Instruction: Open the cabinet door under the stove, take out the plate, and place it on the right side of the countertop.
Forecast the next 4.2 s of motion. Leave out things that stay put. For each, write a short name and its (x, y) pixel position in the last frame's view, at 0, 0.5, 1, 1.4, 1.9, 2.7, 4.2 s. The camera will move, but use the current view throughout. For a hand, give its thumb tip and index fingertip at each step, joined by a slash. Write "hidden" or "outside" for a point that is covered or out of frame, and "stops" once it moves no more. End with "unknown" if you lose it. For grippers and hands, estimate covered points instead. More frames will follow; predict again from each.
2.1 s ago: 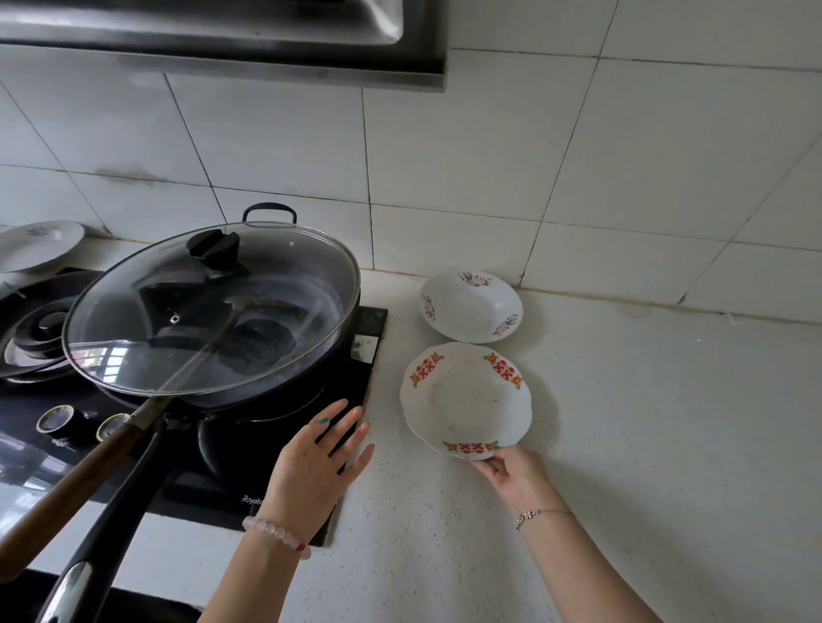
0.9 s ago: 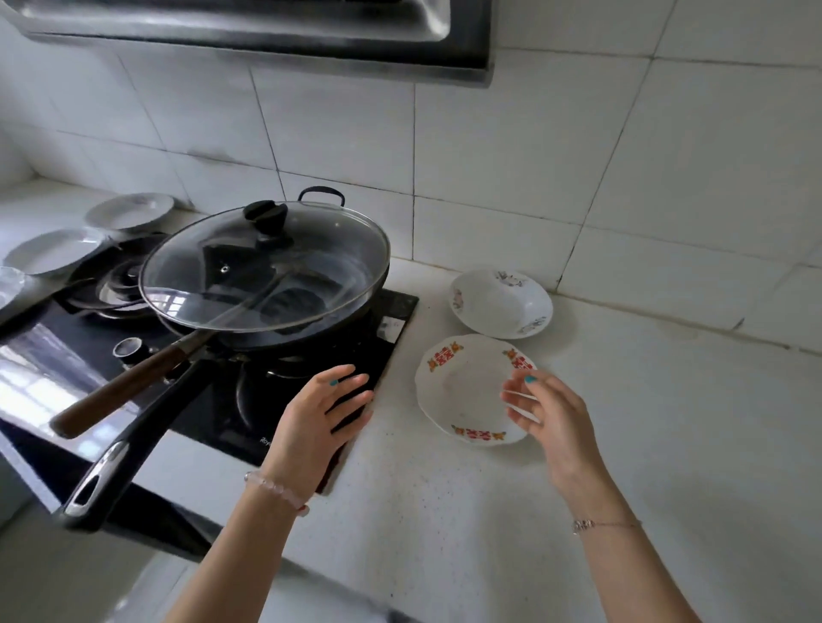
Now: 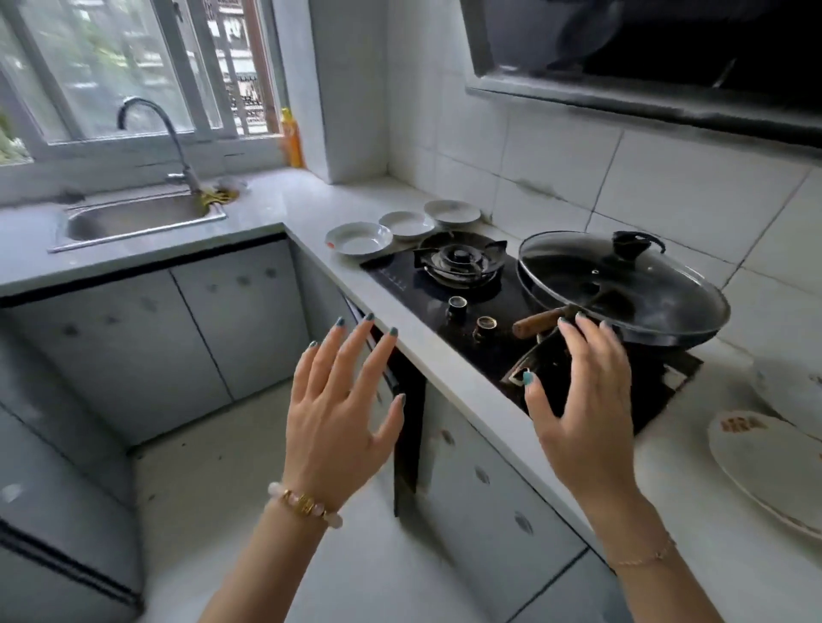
left hand: (397, 391)/(387, 332) (125, 397)/(96, 341) (162, 294)/(141, 253) (226, 234)/(218, 212) (279, 200)/(281, 184) (336, 178)/(345, 179) (329, 232)/(331, 229)
right hand: (534, 371)/(561, 324) (275, 349)/(297, 297) (265, 262)/(284, 237) (304, 221)/(321, 202) (333, 202)/(348, 182) (378, 195)/(396, 180) (383, 241)/(389, 237)

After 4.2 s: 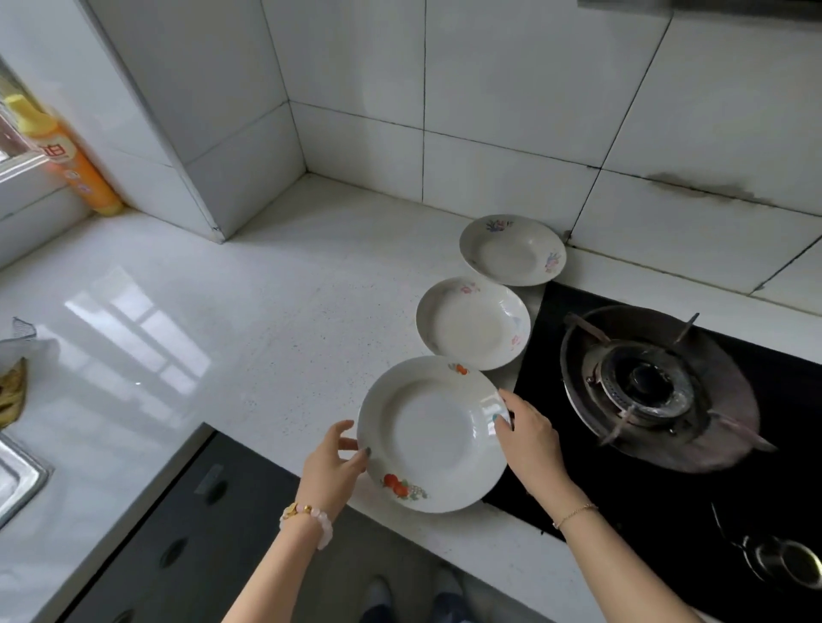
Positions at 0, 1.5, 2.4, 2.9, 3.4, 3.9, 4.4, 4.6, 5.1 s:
large white plate with orange fruit print: (434, 433) (417, 450) stops
left hand: (371, 445)/(355, 419) (406, 304)/(399, 300) (406, 294)/(411, 304) (398, 294)/(403, 301) (386, 290)/(393, 290) (393, 292)/(403, 294) (383, 296)/(393, 297) (374, 298)/(385, 299) (364, 376)/(360, 359)
right hand: (498, 416)/(492, 388) (524, 328)/(539, 315) (527, 321)/(529, 326) (534, 293)/(527, 288) (525, 291)/(522, 285) (520, 294)/(520, 289) (518, 292)/(519, 286) (520, 290)/(516, 290) (517, 345)/(536, 349)

